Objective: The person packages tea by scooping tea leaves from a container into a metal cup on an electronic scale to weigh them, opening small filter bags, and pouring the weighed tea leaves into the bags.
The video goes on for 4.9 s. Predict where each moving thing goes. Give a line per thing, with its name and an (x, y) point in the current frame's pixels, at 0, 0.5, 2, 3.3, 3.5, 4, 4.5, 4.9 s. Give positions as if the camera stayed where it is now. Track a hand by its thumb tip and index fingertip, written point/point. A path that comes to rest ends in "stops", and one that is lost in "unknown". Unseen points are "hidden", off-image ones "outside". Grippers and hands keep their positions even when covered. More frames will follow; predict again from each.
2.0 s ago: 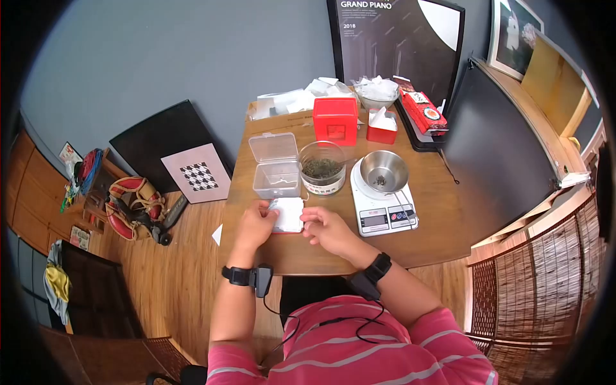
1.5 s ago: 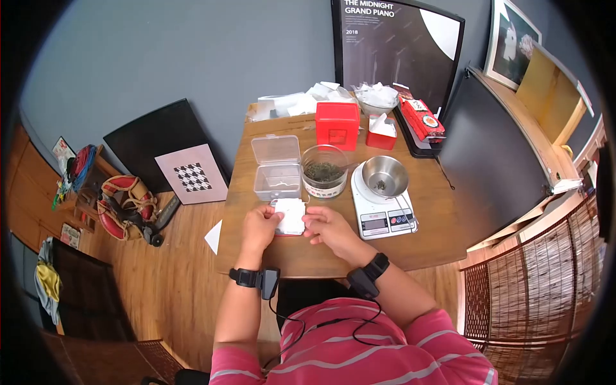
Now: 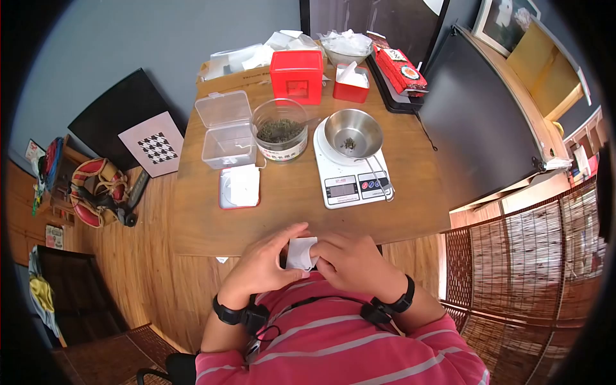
steel cup with wire handle: (353, 134) (353, 134) (268, 195) (348, 130) stops
small white filter bag: (301, 253) (288, 256) (264, 220) (239, 122) (241, 127) (236, 129) stops
left hand: (305, 275)/(303, 225) (296, 273)/(291, 244) (278, 230)/(257, 208) (234, 130)/(233, 133) (231, 129)/(229, 130) (221, 136)/(219, 133) (226, 138)/(225, 134) (222, 140)/(213, 125)
right hand: (319, 260)/(316, 255) (347, 230)/(342, 214) (316, 251)/(309, 236) (388, 172)/(391, 165) (387, 172)/(393, 162) (319, 127)/(319, 109) (313, 127)/(314, 116) (300, 127)/(303, 125)

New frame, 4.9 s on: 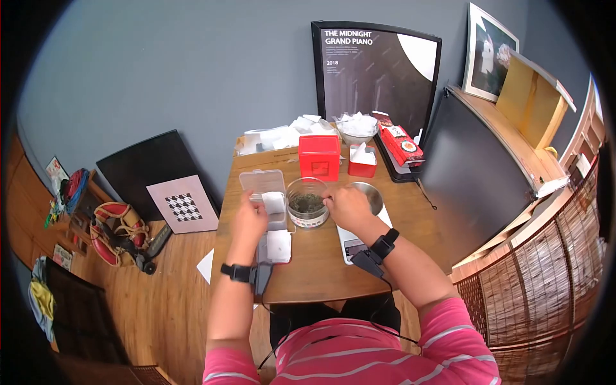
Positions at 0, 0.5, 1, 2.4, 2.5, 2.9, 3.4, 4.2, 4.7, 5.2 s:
steel cup with wire handle: (368, 197) (368, 197) (368, 197) (368, 197) (368, 197) (368, 197) (360, 202) (291, 243) (276, 251) (277, 249)
long metal spoon: (318, 200) (321, 200) (352, 193) (325, 195) stops
small white filter bag: (278, 245) (280, 245) (276, 247) (288, 277) (294, 281) (304, 286) (309, 285) (278, 273) stops
left hand: (263, 208)/(255, 196) (274, 241)/(262, 232) (270, 244)/(263, 241) (285, 280)/(267, 265) (290, 283)/(273, 267) (307, 304)/(302, 272) (317, 298)/(309, 273) (290, 278)/(269, 266) (287, 276)/(266, 265) (288, 275)/(265, 263)
right hand: (326, 201)/(327, 199) (331, 200)/(333, 196) (381, 194)/(379, 192) (299, 280)/(297, 267) (299, 282)/(296, 272) (315, 294)/(313, 290) (383, 230)/(385, 223) (328, 285)/(321, 273) (314, 292)/(306, 279) (315, 291)/(306, 278)

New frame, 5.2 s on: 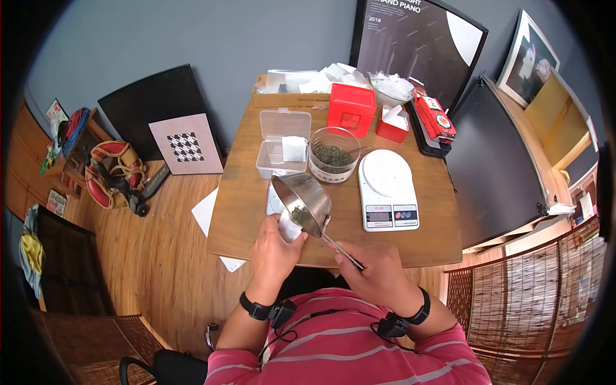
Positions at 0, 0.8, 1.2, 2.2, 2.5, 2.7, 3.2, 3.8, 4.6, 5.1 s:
steel cup with wire handle: (302, 203) (407, 163) (401, 170) (416, 167) stops
long metal spoon: (354, 151) (354, 151) (354, 151) (348, 153) (339, 151) (339, 150) (353, 150) (417, 167) (368, 156) (354, 158)
small white filter bag: (290, 228) (266, 176) (296, 144) (293, 151) stops
left hand: (302, 234)/(277, 218) (283, 187)/(274, 168) (287, 150)/(283, 147) (278, 220)/(277, 219) (278, 231)/(277, 229) (279, 232)/(278, 229) (280, 232)/(279, 229) (273, 213)/(267, 207) (295, 197)/(275, 184) (277, 197)/(272, 197)
right hand: (341, 260)/(333, 244) (428, 199)/(418, 195) (418, 207)/(410, 206) (359, 153)/(364, 146) (354, 150)/(356, 148) (354, 151)/(354, 149) (374, 151)/(372, 149) (445, 173)/(444, 171) (400, 162)/(401, 157) (385, 179)/(390, 164)

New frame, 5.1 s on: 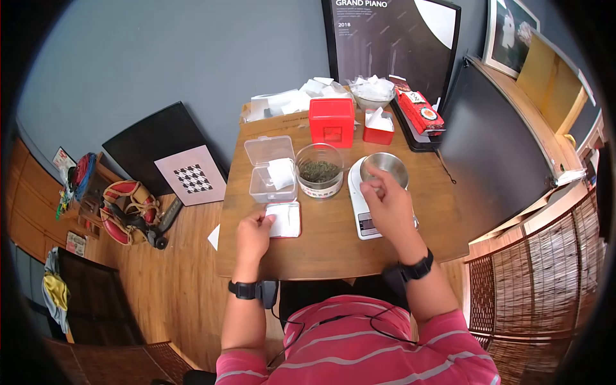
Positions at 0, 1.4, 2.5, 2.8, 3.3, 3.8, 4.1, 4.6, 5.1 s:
steel cup with wire handle: (386, 169) (386, 169) (381, 188) (369, 208) (289, 226) (283, 229) (279, 230) (316, 210) (384, 167)
small white filter bag: (283, 219) (340, 266) (295, 258) (287, 258) (290, 249) (292, 248) (292, 249) (283, 243) (281, 170)
left hand: (271, 219)/(268, 219) (346, 281)/(349, 252) (312, 269)/(298, 254) (302, 265)/(286, 252) (300, 255)/(281, 240) (305, 254)/(283, 239) (305, 255)/(282, 239) (296, 250)/(283, 238) (276, 172)/(273, 169)
right hand: (364, 188)/(368, 172) (351, 272)/(351, 269) (400, 226)/(396, 230) (400, 249)/(393, 247) (337, 270)/(333, 259) (334, 271)/(328, 259) (332, 272)/(327, 261) (366, 257)/(363, 251) (409, 197)/(400, 197)

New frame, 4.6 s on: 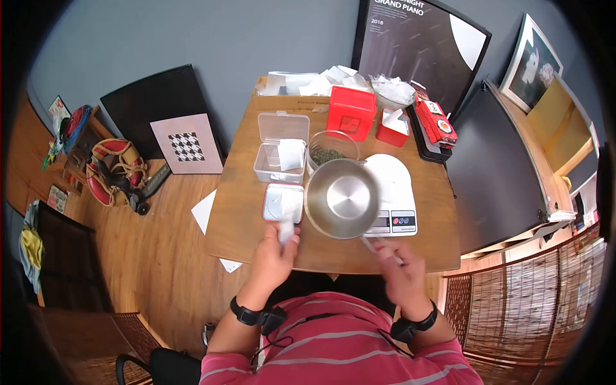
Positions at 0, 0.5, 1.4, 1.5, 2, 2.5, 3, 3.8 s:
steel cup with wire handle: (343, 198) (396, 168) (400, 166) stops
long metal spoon: (353, 163) (353, 163) (353, 163) (350, 161) (340, 152) (342, 157) (343, 159) (383, 160)
small white filter bag: (286, 228) (296, 151) (293, 154) (293, 154) (297, 154) (294, 155) stops
left hand: (298, 238)/(286, 223) (290, 152)/(286, 147) (278, 156)/(274, 146) (280, 157)/(277, 148) (278, 215)/(277, 213) (278, 157)/(284, 154) (280, 148)/(283, 148) (291, 231)/(290, 226)
right hand: (377, 255)/(373, 249) (418, 202)/(409, 200) (374, 158)/(381, 152) (367, 160)/(375, 154) (356, 156)/(357, 152) (357, 158)/(356, 154) (358, 162)/(356, 158) (412, 166)/(409, 163)

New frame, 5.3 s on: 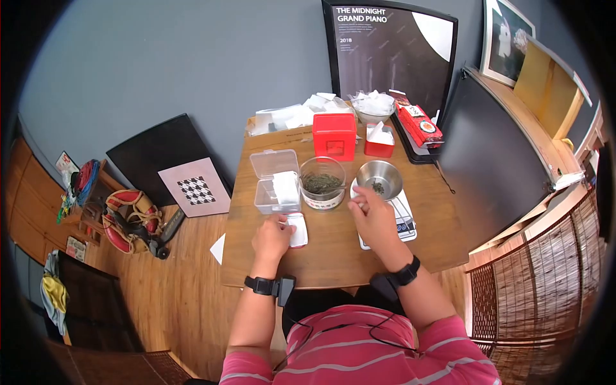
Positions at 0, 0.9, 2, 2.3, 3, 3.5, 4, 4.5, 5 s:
steel cup with wire handle: (379, 180) (379, 180) (379, 180) (379, 180) (362, 219) (308, 233) (305, 232) (315, 224) (383, 177)
small white filter bag: (295, 229) (326, 251) (334, 281) (317, 280) (297, 275) (302, 255) (303, 254) (305, 255) (287, 182)
left hand: (291, 228)/(282, 220) (323, 252)/(310, 235) (338, 288)/(337, 272) (327, 290)/(317, 277) (312, 281)/(299, 271) (315, 261)/(297, 252) (316, 259)/(296, 250) (319, 261)/(302, 253) (279, 182)/(280, 186)
right hand: (351, 204)/(354, 191) (381, 269)/(380, 261) (348, 286)/(342, 283) (400, 233)/(398, 225) (394, 256)/(389, 247) (347, 277)/(341, 262) (346, 277)/(340, 266) (354, 272)/(353, 262) (408, 202)/(399, 205)

